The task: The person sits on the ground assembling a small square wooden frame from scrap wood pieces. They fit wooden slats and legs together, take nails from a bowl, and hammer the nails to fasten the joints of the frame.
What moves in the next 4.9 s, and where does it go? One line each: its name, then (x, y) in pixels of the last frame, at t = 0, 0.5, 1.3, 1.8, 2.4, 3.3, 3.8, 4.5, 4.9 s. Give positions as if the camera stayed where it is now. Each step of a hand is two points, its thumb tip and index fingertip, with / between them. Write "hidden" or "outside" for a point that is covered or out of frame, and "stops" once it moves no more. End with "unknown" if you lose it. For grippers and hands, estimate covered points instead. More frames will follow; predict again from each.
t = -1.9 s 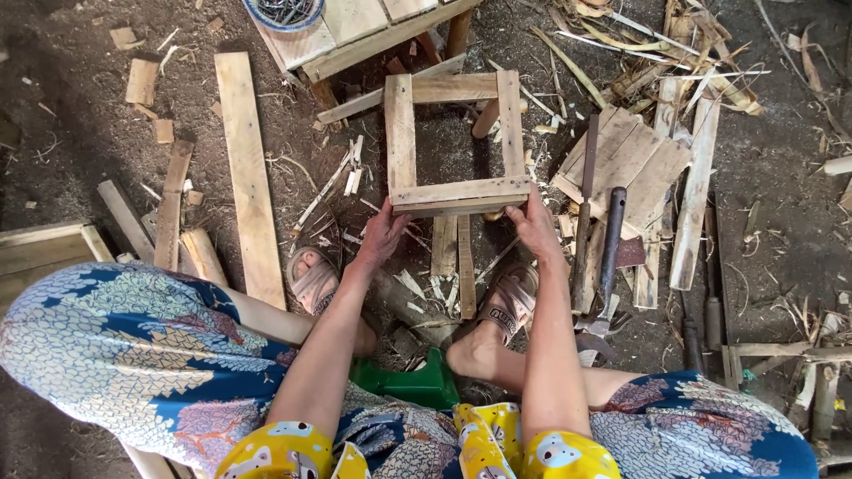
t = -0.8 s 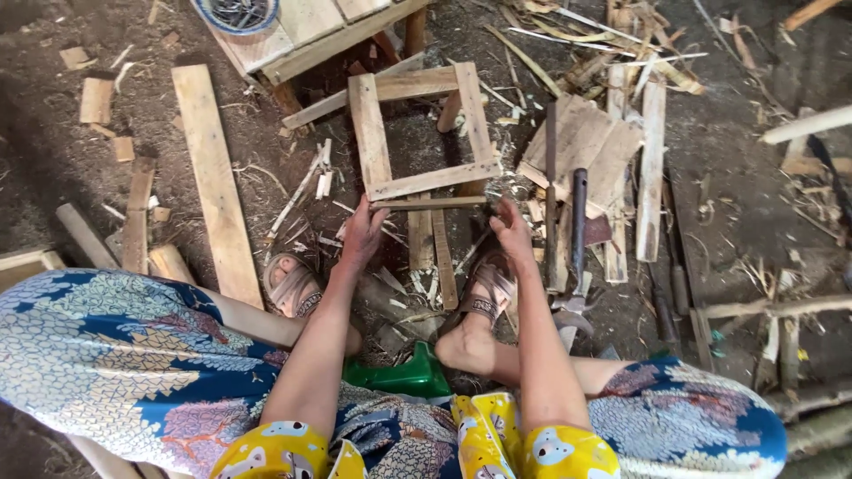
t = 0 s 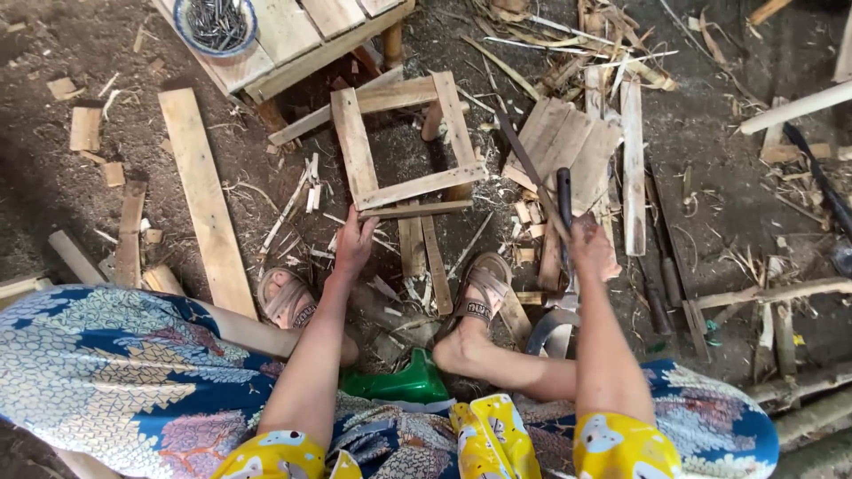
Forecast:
short flat wooden slat: (415, 209) (420, 209) (416, 211) (416, 208) (406, 214) (395, 214) (407, 268) (387, 293) (387, 293)
thick wooden block: (551, 255) (558, 234) (564, 229) (552, 213) (481, 241) (471, 226) (483, 228) (438, 226) (381, 184)
left hand: (377, 217)/(368, 200) (379, 218)/(371, 201) (382, 219)/(369, 199) (380, 216)/(372, 200) (378, 221)/(366, 202) (378, 221)/(356, 206) (376, 239)/(373, 239) (391, 224)/(378, 210) (390, 232)/(371, 207)
right hand: (575, 226)/(589, 231) (535, 261)/(560, 257) (559, 269)/(566, 269) (586, 238)/(574, 232) (524, 256)/(507, 241) (516, 218)/(510, 217) (524, 225)/(520, 223) (465, 226)/(463, 215) (404, 215)/(408, 205)

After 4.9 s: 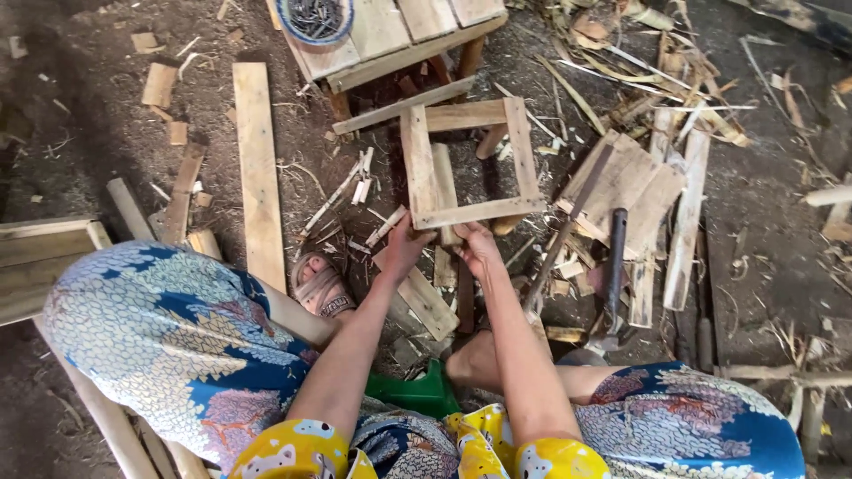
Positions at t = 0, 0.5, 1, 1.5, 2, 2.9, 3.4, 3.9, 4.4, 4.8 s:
short flat wooden slat: (421, 297) (421, 297) (421, 297) (422, 301) (449, 270) (479, 229) (480, 226) (484, 226) (484, 221) (480, 219)
thick wooden block: (445, 193) (444, 180) (457, 185) (467, 216) (462, 235) stops
left hand: (439, 240)/(425, 212) (440, 234)/(423, 220) (439, 233)/(423, 215) (409, 278)/(390, 243) (408, 239)/(411, 230) (433, 242)/(417, 224) (433, 242)/(418, 222) (433, 241)/(419, 224) (436, 234)/(421, 215) (435, 235)/(421, 205)
right hand: (453, 225)/(457, 216) (450, 203)/(457, 194) (464, 216)/(467, 198) (474, 238)/(481, 227) (507, 235)/(484, 244) (549, 209)/(547, 195) stops

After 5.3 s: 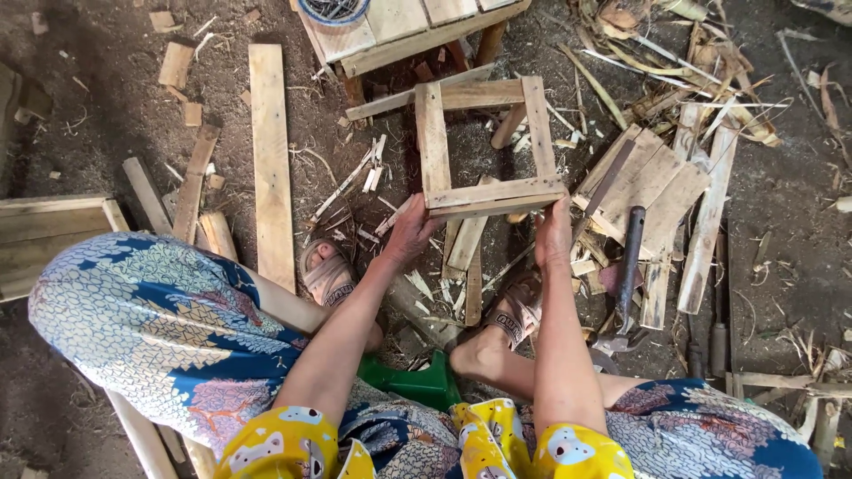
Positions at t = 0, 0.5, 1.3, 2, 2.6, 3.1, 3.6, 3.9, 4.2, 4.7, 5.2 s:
square wooden frame with legs: (489, 146) (509, 190) (440, 200) (444, 187) (442, 185) (429, 174) (469, 202) (482, 221) (487, 217) (479, 215) (475, 214)
short flat wooden slat: (495, 205) (523, 179) (429, 163) (435, 146) (433, 147) (410, 133) (462, 162) (489, 185) (497, 180) (485, 177) (476, 177)
thick wooden block: (470, 229) (470, 229) (470, 229) (470, 229) (474, 232) (486, 241) (433, 206) (445, 233) (448, 237) (442, 226) (441, 228)
left hand: (448, 219)/(439, 206) (474, 180)/(457, 190) (368, 154)/(380, 167) (377, 139)/(386, 152) (371, 139)/(380, 150) (345, 136)/(357, 151) (393, 155)/(402, 169) (420, 165)/(424, 172) (433, 164)/(424, 163) (411, 169)/(415, 178) (413, 170)/(415, 180)
right hand: (569, 192)/(561, 175) (609, 156)/(603, 148) (500, 136)/(490, 152) (504, 118)/(498, 133) (484, 229)/(491, 212) (498, 225)/(513, 231) (430, 211)/(436, 200) (435, 210)/(441, 208) (440, 206)/(442, 212) (433, 204)/(432, 217) (440, 209)/(464, 184)

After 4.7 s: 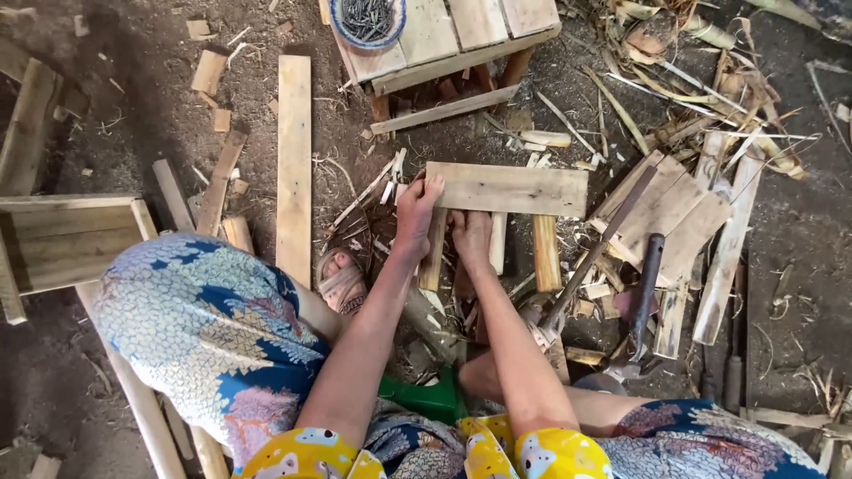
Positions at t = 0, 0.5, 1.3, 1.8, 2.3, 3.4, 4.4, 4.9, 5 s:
square wooden frame with legs: (495, 225) (492, 224) (492, 232) (493, 227) (484, 222) (476, 215) stops
short flat wooden slat: (506, 189) (498, 189) (496, 196) (494, 194) (489, 189) (484, 186) stops
left hand: (435, 177)/(437, 186) (438, 179)/(438, 188) (440, 195)/(435, 199) (440, 197)/(436, 201) (448, 196)/(431, 190) (448, 190)/(447, 201) stops
right hand: (454, 212)/(452, 225) (462, 218)/(485, 194) (490, 201)/(489, 214) (472, 220)/(476, 243) (430, 25)/(434, 27) outside (382, 4)/outside outside (397, 3)/(360, 9)

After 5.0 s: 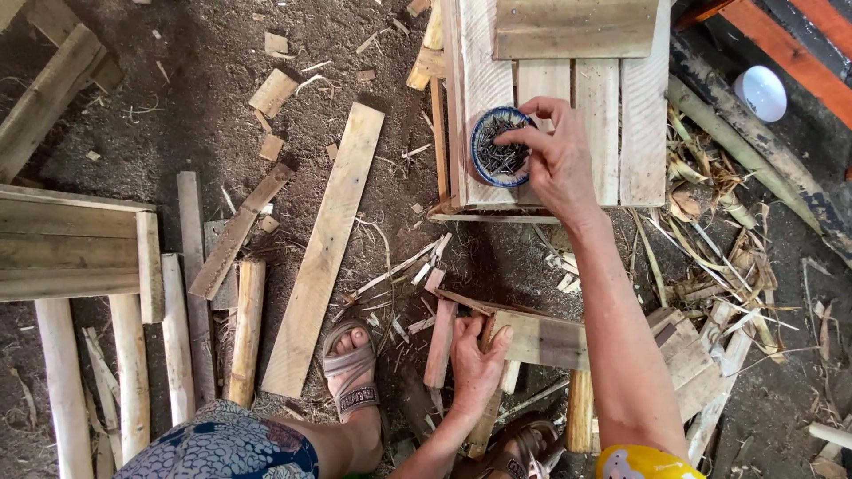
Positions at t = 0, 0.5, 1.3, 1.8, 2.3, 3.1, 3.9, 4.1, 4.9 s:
small metal nail: hidden hidden hidden hidden hidden (602, 218) (514, 346) (515, 342) (517, 339)
left hand: (511, 332)/(498, 332) (511, 330)/(497, 329) (510, 330)/(497, 326) (511, 329)/(498, 324) (511, 329)/(500, 325) (505, 317)/(484, 303) (503, 323)/(479, 314) (506, 321)/(481, 314) (485, 321)/(488, 317)
right hand: (539, 148)/(501, 143) (532, 133)/(503, 133) (511, 115)/(514, 118) (510, 113)/(513, 117) (513, 119)/(519, 124) (610, 229)/(610, 197) (527, 338)/(517, 337) (533, 336)/(522, 333) (527, 333)/(517, 331)

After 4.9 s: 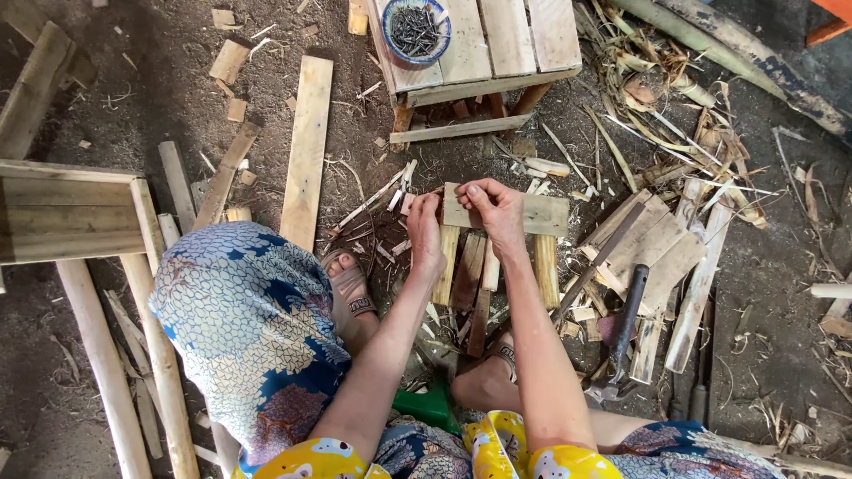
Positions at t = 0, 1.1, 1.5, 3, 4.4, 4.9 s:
claw hammer with dark handle: (626, 327) (626, 327) (626, 327) (622, 330) (559, 258) (521, 262)
small metal nail: (462, 193) (455, 195) (451, 195) (449, 205) (453, 199) (454, 200)
left hand: (439, 195)/(444, 196) (461, 203)/(458, 195) (458, 202)/(459, 195) stops
right hand: (468, 183)/(461, 187) (454, 193)/(460, 196) (453, 195)/(459, 196) (623, 340)/(618, 340) (555, 232)/(541, 219) (513, 223)/(500, 236)

